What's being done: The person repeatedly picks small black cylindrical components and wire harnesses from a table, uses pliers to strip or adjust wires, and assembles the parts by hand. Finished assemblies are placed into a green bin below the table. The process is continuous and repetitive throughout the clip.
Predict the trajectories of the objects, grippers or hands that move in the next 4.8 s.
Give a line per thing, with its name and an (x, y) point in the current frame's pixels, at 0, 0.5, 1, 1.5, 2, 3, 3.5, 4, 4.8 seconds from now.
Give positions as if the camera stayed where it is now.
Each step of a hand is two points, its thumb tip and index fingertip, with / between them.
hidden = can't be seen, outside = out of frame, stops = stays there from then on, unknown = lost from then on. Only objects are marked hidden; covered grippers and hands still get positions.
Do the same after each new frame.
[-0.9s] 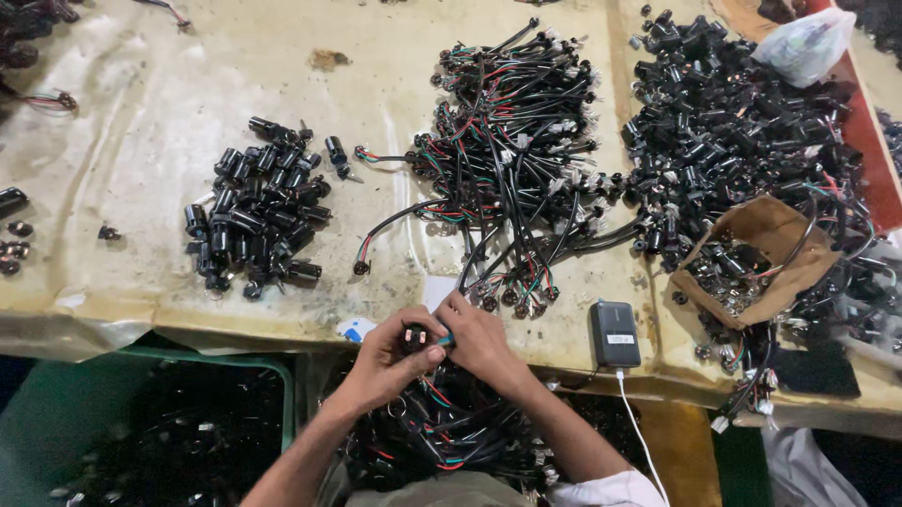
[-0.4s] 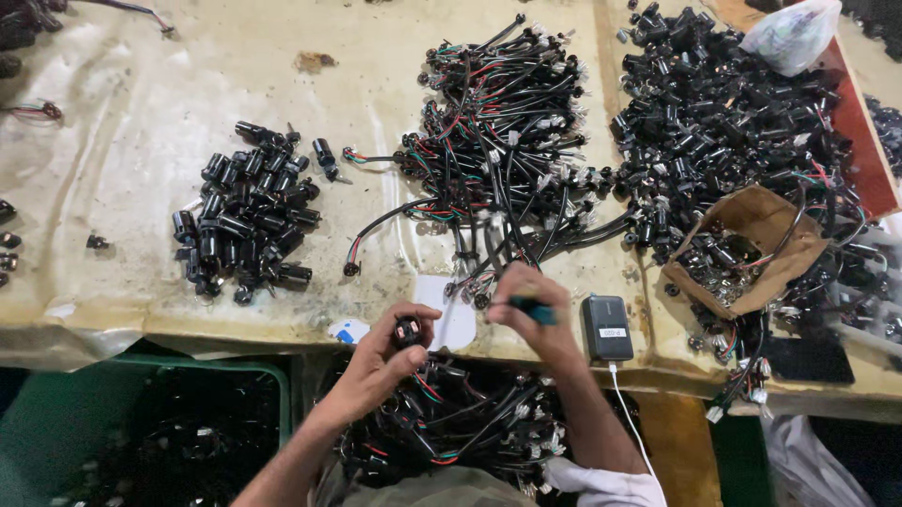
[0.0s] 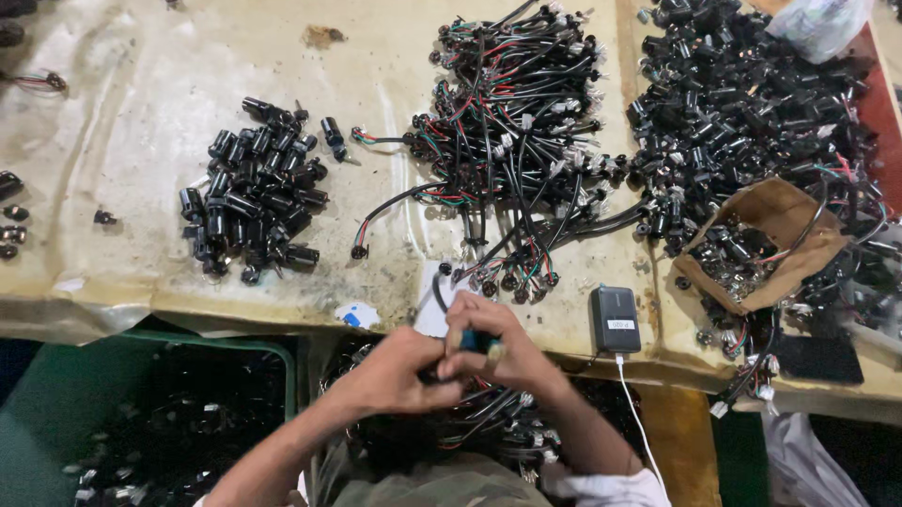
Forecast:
blue-handled pliers: (479, 344) (564, 384) (465, 278) (562, 251) (447, 316) (504, 376) (546, 376) (487, 375) (600, 405)
black cylindrical switch housing: (430, 373) (468, 425) hidden hidden hidden hidden hidden hidden hidden
black cylindrical switch housing: (333, 134) (333, 134) (333, 134) (364, 219) (394, 299) (457, 387) (456, 394) (453, 407) (474, 435)
black wire harness: (440, 297) (456, 341) (464, 425) hidden hidden hidden hidden hidden hidden
black wire harness: hidden hidden hidden hidden (510, 250) (478, 271) (443, 324) (438, 320) (468, 352)
left hand: (457, 395)/(450, 379) (486, 448)/(462, 424) (378, 479)/(429, 440) (368, 165)/(360, 139) (412, 309)/(387, 284) (472, 411)/(468, 392) (466, 396)/(466, 371) (464, 416)/(453, 403) (489, 456)/(483, 418)
right hand: (441, 374)/(450, 348) (569, 402)/(534, 419) (471, 282)/(469, 267) (514, 253)/(514, 246) (451, 319)/(454, 294) (484, 402)/(489, 377) (471, 386)/(496, 366) (465, 391)/(467, 376) (640, 440)/(570, 437)

